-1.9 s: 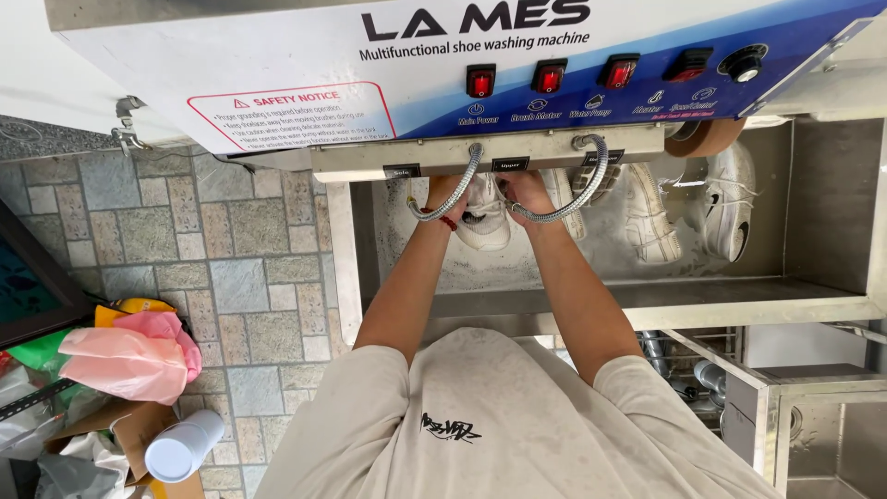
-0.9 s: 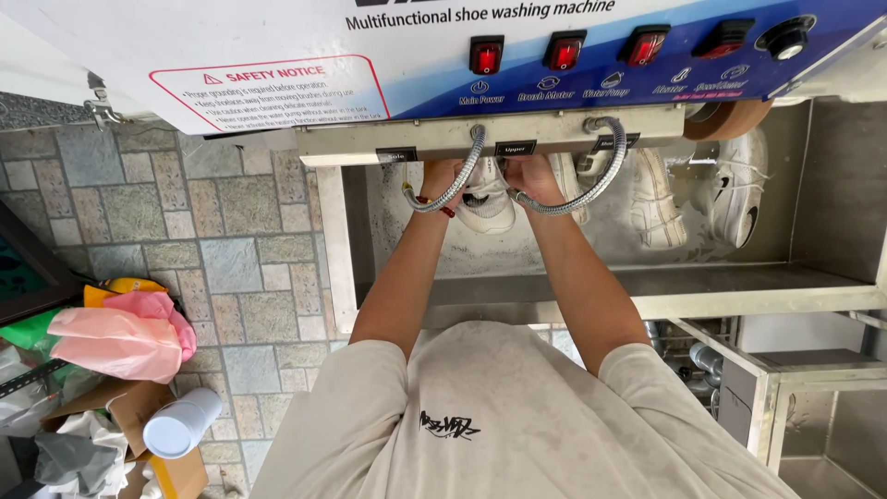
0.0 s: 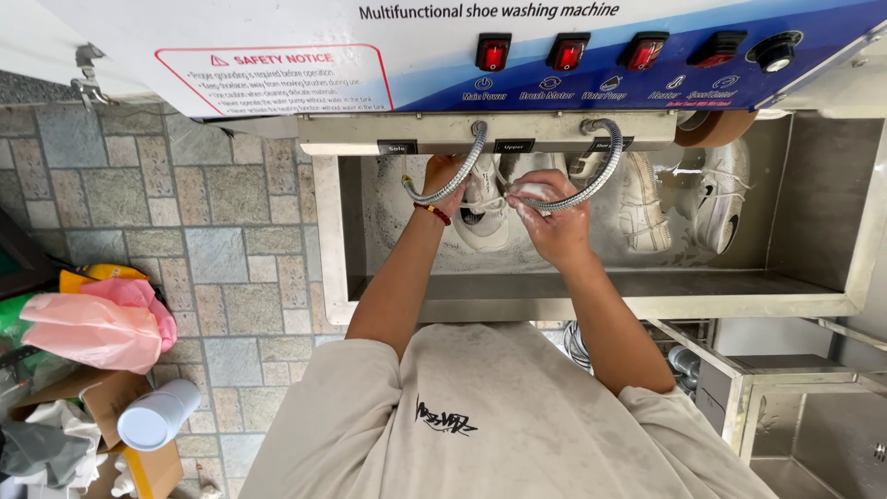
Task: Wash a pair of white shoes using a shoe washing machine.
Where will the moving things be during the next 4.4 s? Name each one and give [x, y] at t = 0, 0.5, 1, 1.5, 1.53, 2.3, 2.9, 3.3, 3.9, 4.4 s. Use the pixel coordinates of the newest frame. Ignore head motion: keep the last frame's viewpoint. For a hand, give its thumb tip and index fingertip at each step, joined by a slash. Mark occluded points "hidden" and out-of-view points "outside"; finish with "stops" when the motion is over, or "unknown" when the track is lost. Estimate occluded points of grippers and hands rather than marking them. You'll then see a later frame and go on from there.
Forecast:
white sneaker with black swoosh: [482, 205] [489, 196] [490, 193] [483, 200] [483, 200] [498, 190] [516, 208] [564, 222] [714, 189] [684, 192]
flexible metal hose with nozzle: [592, 189] [594, 190] [594, 190] [594, 190] [594, 190] [594, 190] [623, 207] [712, 168] [807, 178] [807, 178]
left hand: [469, 153]/[466, 148] [467, 151]/[468, 149] [466, 139]/[470, 136] [461, 147]/[465, 142] [456, 146]/[461, 140] [456, 144]/[456, 135] [500, 181]/[498, 166] [552, 205]/[551, 193] [677, 171]/[673, 162] [656, 153]/[649, 145]
right hand: [512, 207]/[520, 185] [505, 197]/[519, 171] [480, 172]/[489, 161] [487, 174]/[488, 172] [488, 173]/[488, 169] [509, 197]/[528, 159] [577, 220]/[582, 216] [740, 172]/[739, 154] [741, 174]/[759, 144] [704, 181]/[691, 164]

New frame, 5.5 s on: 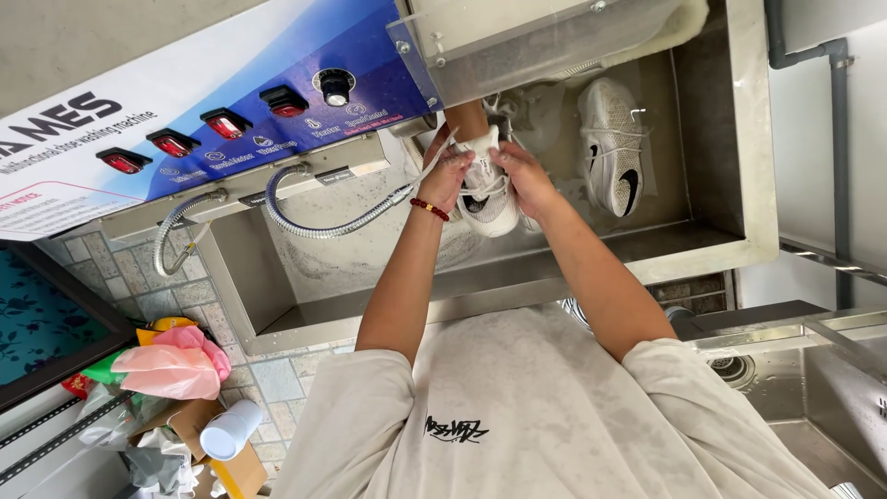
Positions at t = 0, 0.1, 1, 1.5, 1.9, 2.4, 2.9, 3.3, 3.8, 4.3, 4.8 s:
white sneaker with black swoosh: [484, 183] [483, 183] [490, 183] [501, 204] [493, 228] [484, 233] [417, 315] [414, 353] [424, 287] [447, 171] [452, 171]
left hand: [472, 154]/[459, 117] [473, 154]/[460, 116] [464, 146]/[448, 122] [487, 170]/[467, 145] [485, 190]/[478, 179] [451, 224]/[451, 200] [383, 385]/[373, 315] [355, 432]/[346, 370] [419, 338]/[382, 272] [459, 202]/[425, 169] [462, 202]/[420, 177]
right hand: [491, 152]/[482, 151] [493, 147]/[483, 147] [493, 142]/[482, 141] [497, 175]/[498, 172] [507, 198]/[508, 198] [512, 213]/[505, 220] [471, 324]/[467, 312] [467, 388]/[460, 363] [478, 272]/[468, 259] [510, 142]/[495, 142] [519, 104]/[469, 125]

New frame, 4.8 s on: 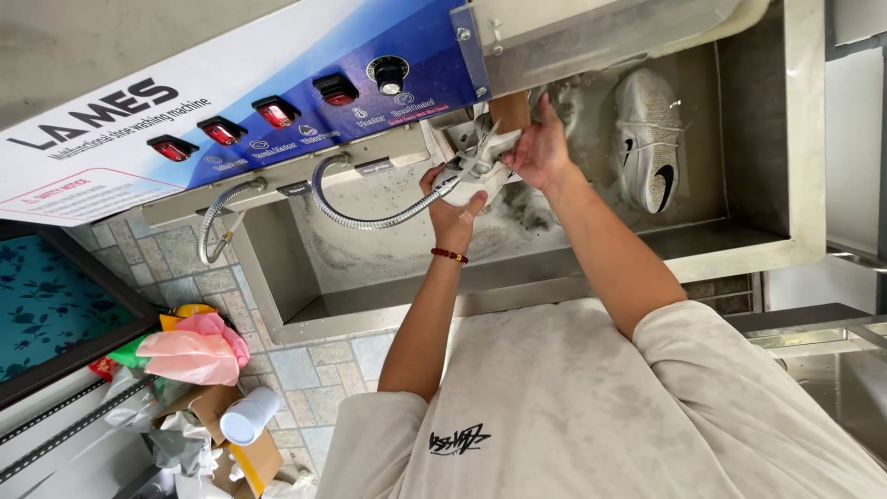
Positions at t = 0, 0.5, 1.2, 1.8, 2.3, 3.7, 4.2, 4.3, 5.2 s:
white sneaker with black swoosh: [475, 162] [480, 165] [489, 168] [491, 171] [492, 170] [480, 170] [498, 210] [487, 228] [360, 282]
left hand: [485, 194]/[443, 168] [497, 197]/[456, 170] [504, 200]/[462, 171] [503, 205]/[463, 175] [505, 203]/[465, 172] [492, 198]/[451, 174] [493, 252]/[463, 219] [483, 266]/[453, 234] [336, 309]/[313, 259]
right hand: [549, 94]/[495, 115] [549, 79]/[500, 115] [530, 114]/[520, 122] [528, 129]/[520, 127] [528, 124]/[523, 121] [535, 90]/[496, 119] [530, 186]/[514, 175] [527, 202]/[514, 189] [394, 273]/[399, 271]

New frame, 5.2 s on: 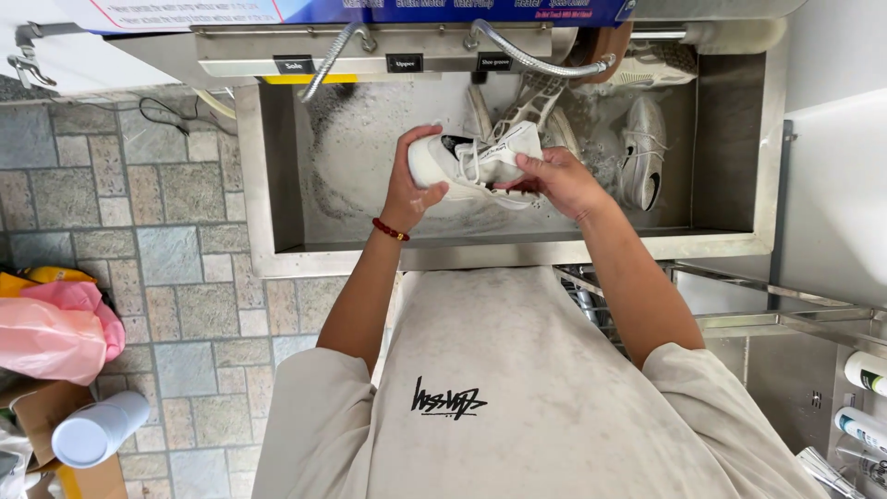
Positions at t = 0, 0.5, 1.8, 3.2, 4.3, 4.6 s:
white sneaker with black swoosh: [474, 166] [450, 168] [348, 219] [387, 149] stops
flexible metal hose with nozzle: [549, 68] [549, 68] [444, 101] [444, 130] stops
left hand: [450, 186]/[428, 129] [424, 168]/[421, 126] [314, 226]/[322, 176] [349, 120]/[371, 122] [347, 110]/[362, 113] [349, 105]/[360, 107]
right hand: [516, 160]/[506, 169] [495, 152]/[476, 150] [388, 126]/[382, 127] [407, 137]/[385, 120] [388, 99]/[378, 87] [391, 112]/[379, 99]

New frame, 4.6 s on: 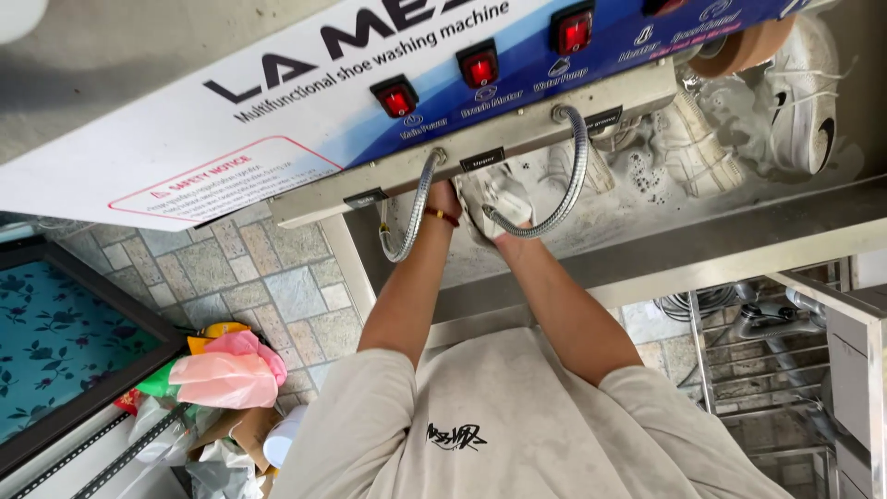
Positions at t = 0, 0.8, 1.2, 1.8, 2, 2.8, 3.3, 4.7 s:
white sneaker with black swoosh: [492, 197] [496, 191] [491, 184] [483, 210] [485, 213] [477, 211] [467, 209] [456, 188]
left hand: [437, 150]/[447, 144] [435, 148]/[443, 141] [431, 146]/[438, 138] [429, 157]/[452, 152] [431, 161]/[449, 157] [443, 164]/[447, 157] [449, 179]/[455, 172] [424, 171]/[434, 162]
right hand: [492, 166]/[476, 158] [502, 168]/[486, 164] [506, 151]/[489, 146] [502, 151]/[487, 147] [500, 150]/[487, 145] [489, 139]/[473, 143] [497, 125]/[466, 130] [458, 186]/[461, 163]

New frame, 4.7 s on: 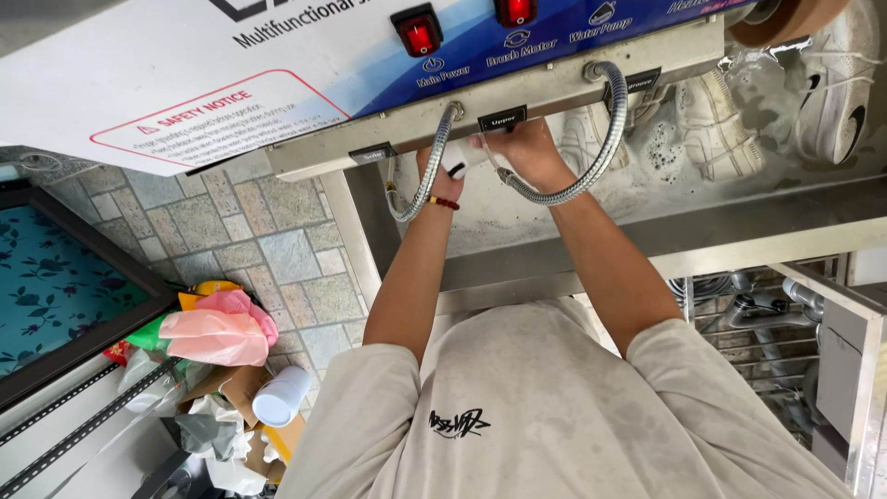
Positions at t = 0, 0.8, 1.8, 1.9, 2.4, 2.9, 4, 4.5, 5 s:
white sneaker with black swoosh: [467, 152] [468, 155] [479, 149] [480, 164] [484, 154] [480, 153] [483, 158] [482, 155] [490, 149]
left hand: [433, 135]/[443, 126] [443, 149]/[449, 146] [450, 139]/[453, 127] [451, 140]/[453, 130] [445, 152]/[446, 135] [486, 154]/[486, 149] [494, 153]/[475, 128] [487, 153]/[471, 125] [488, 150]/[470, 129]
right hand: [473, 147]/[478, 124] [477, 144]/[483, 122] [494, 148]/[499, 123] [495, 143]/[502, 119] [480, 167]/[486, 146] [497, 143]/[496, 127] [494, 141]/[493, 128] [493, 144]/[493, 134] [501, 139]/[498, 141]

